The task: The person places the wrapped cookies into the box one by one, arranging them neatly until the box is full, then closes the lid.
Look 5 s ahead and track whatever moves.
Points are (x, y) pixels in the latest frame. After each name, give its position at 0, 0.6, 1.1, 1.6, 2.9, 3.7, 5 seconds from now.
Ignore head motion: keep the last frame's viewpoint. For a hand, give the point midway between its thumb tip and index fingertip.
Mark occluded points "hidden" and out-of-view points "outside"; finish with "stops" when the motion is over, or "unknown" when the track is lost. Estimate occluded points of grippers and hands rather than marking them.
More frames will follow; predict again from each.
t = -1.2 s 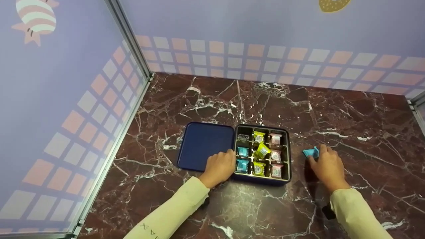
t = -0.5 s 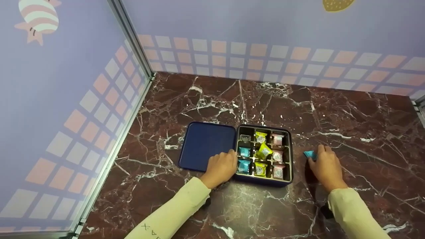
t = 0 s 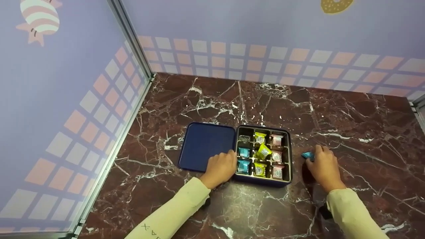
blue wrapped cookie: (308, 156) (308, 153) (305, 148) (302, 145) (280, 139) (264, 136) (246, 138)
right hand: (310, 152) (308, 149) (305, 146) (302, 142) (279, 135) (262, 132) (245, 129)

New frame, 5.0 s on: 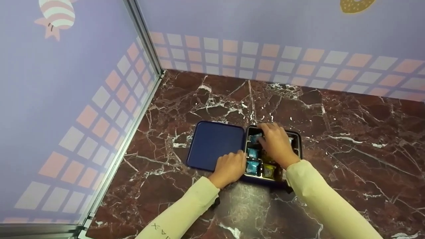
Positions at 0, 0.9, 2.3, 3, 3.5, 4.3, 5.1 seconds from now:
dark blue square tin lid: (216, 146) (216, 146) (213, 143) (231, 119) (263, 137) (279, 152) (275, 155)
left hand: (240, 155) (238, 154) (234, 153) (224, 126) (241, 130) (254, 155) (250, 160)
right hand: (256, 129) (291, 141) (295, 152) (287, 145) (281, 155) (293, 168) (288, 170)

